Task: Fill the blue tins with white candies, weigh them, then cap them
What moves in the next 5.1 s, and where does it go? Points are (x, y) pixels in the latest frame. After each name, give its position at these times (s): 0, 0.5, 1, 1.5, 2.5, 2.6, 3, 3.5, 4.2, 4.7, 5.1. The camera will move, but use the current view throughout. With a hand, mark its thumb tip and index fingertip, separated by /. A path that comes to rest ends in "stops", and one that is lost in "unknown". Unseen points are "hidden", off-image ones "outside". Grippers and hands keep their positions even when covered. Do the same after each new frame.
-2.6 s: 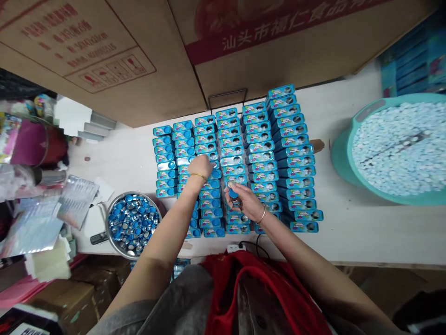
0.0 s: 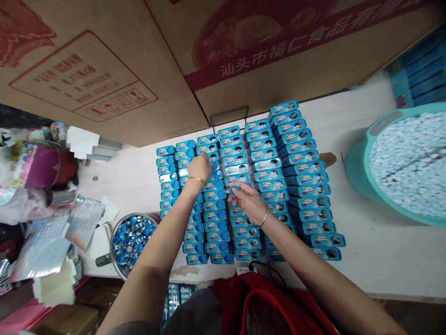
handful of blue metal caps: (232, 191) (228, 186) (226, 176) (228, 178) (225, 158) (226, 160) hidden hidden hidden hidden hidden
handful of blue metal caps: hidden hidden hidden hidden hidden hidden hidden hidden (132, 261) (137, 274) (207, 239)
left hand: (211, 165)/(209, 163) (216, 168)/(205, 163) (221, 173)/(221, 173) (214, 158)/(206, 157) (211, 151)/(203, 148) (212, 149)/(204, 147) (187, 187)/(185, 183) (133, 289)/(139, 286) (128, 281)/(130, 273) (130, 279)/(134, 273) (181, 226)/(183, 224)
right hand: (231, 188)/(229, 185) (230, 182)/(225, 178) (226, 171)/(225, 171) (226, 172)/(225, 172) (222, 158)/(220, 157) (221, 159)/(218, 159) (195, 209)/(197, 201) (140, 269)/(128, 255) (127, 267)/(130, 262) (129, 284)/(133, 273) (198, 242)/(203, 230)

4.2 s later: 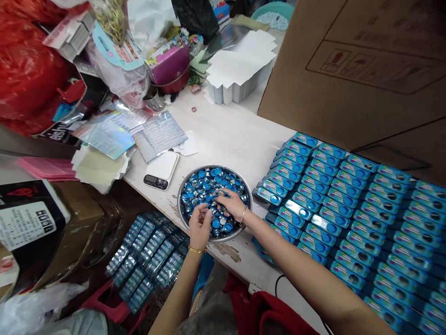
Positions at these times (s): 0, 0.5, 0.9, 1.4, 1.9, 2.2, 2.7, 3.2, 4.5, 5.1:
handful of blue metal caps: (219, 196) (249, 214) (387, 245) outside outside outside outside outside outside outside
left hand: (211, 211)/(208, 204) (239, 213)/(238, 211) (358, 211)/(345, 209) (383, 147)/(378, 146) (424, 158)/(397, 158) outside/(439, 188) (409, 159)/(406, 151) outside outside (411, 179)/(407, 173)
right hand: (215, 197)/(212, 195) (242, 218)/(239, 210) (390, 243)/(368, 232) outside/(444, 220) (442, 194)/(438, 201) outside/(445, 196) outside outside outside outside

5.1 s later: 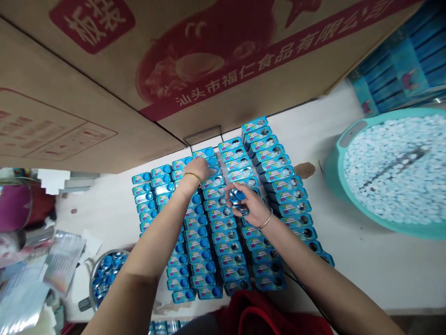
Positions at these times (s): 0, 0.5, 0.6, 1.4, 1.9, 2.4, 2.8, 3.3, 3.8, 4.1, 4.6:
handful of blue metal caps: (238, 199) (236, 217) (235, 223) (238, 210) (240, 218) (245, 234) (248, 229) (250, 240) (254, 248) (250, 249) (256, 250)
round blue metal cap: hidden hidden hidden (220, 181) (217, 173) stops
left hand: (216, 172)/(208, 173) (232, 204)/(235, 202) (231, 204)/(233, 206) (219, 181)/(217, 184) (221, 182)/(212, 180) (234, 209)/(231, 209) (223, 190)/(218, 192) (238, 215)/(236, 209) (226, 203)/(217, 203) (227, 204)/(219, 204) (229, 218)/(229, 216)
right hand: (235, 183)/(227, 190) (237, 189)/(224, 203) (236, 190)/(221, 205) (236, 196)/(228, 199) (234, 202)/(231, 206) (241, 211)/(234, 217) (246, 209)/(235, 211) (245, 217)/(238, 226) (247, 224)/(239, 230) (245, 225)/(236, 234) (249, 231)/(240, 233)

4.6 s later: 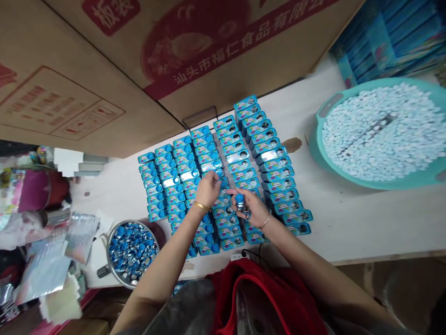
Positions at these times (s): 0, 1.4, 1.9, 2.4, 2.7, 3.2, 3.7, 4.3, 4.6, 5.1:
handful of blue metal caps: (241, 203) (248, 226) (249, 240) (251, 231) (247, 234) (253, 234) (256, 248) (257, 250) (258, 247) (258, 252)
left hand: (221, 183)/(221, 182) (227, 191)/(220, 189) (244, 230)/(242, 226) (232, 208)/(232, 205) (228, 203)/(220, 187) (231, 202)/(219, 182) (244, 227)/(245, 225) (238, 220)/(237, 221) (233, 211)/(227, 213) (250, 236)/(247, 230)
right hand: (236, 188)/(229, 192) (244, 203)/(236, 202) (240, 214)/(237, 222) (244, 211)/(241, 215) (237, 219)/(237, 219) (243, 213)/(237, 209) (250, 222)/(242, 227) (250, 218)/(241, 221) (252, 222)/(242, 219) (250, 225)/(239, 224)

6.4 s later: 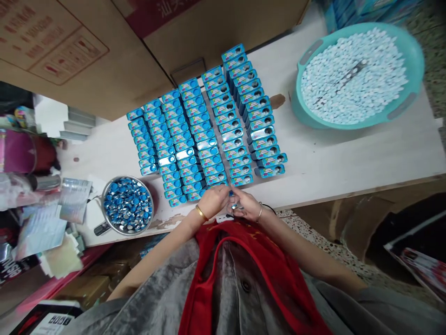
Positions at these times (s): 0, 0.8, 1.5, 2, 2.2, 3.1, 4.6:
handful of blue metal caps: (235, 202) (240, 197) (239, 197) (242, 193) hidden hidden hidden
left hand: (227, 194)/(229, 192) (233, 191)/(233, 184) (224, 184)/(216, 186) (241, 192)/(239, 189) (244, 181)/(242, 182) (137, 221)/(142, 221) (120, 223)/(132, 220)
right hand: (228, 187)/(226, 195) (236, 192)/(236, 185) (235, 186)/(234, 192) (242, 183)/(237, 186) (252, 179)/(244, 187) (141, 219)/(136, 205) unknown

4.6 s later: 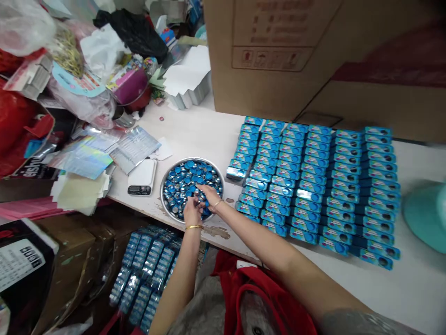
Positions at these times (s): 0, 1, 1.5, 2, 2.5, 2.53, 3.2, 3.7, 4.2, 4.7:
handful of blue metal caps: hidden (445, 283) (424, 258) (441, 258) outside outside outside outside outside outside
round blue metal cap: hidden hidden hidden hidden hidden hidden (434, 257) (445, 258) outside hidden
left hand: (189, 193)/(196, 197) (358, 228)/(354, 226) (409, 240)/(387, 237) (390, 223)/(385, 225) (363, 214)/(353, 213) (365, 214)/(354, 213) (409, 248)/(410, 249) (428, 260)/(418, 252) (413, 236)/(407, 234) outside/(439, 251)

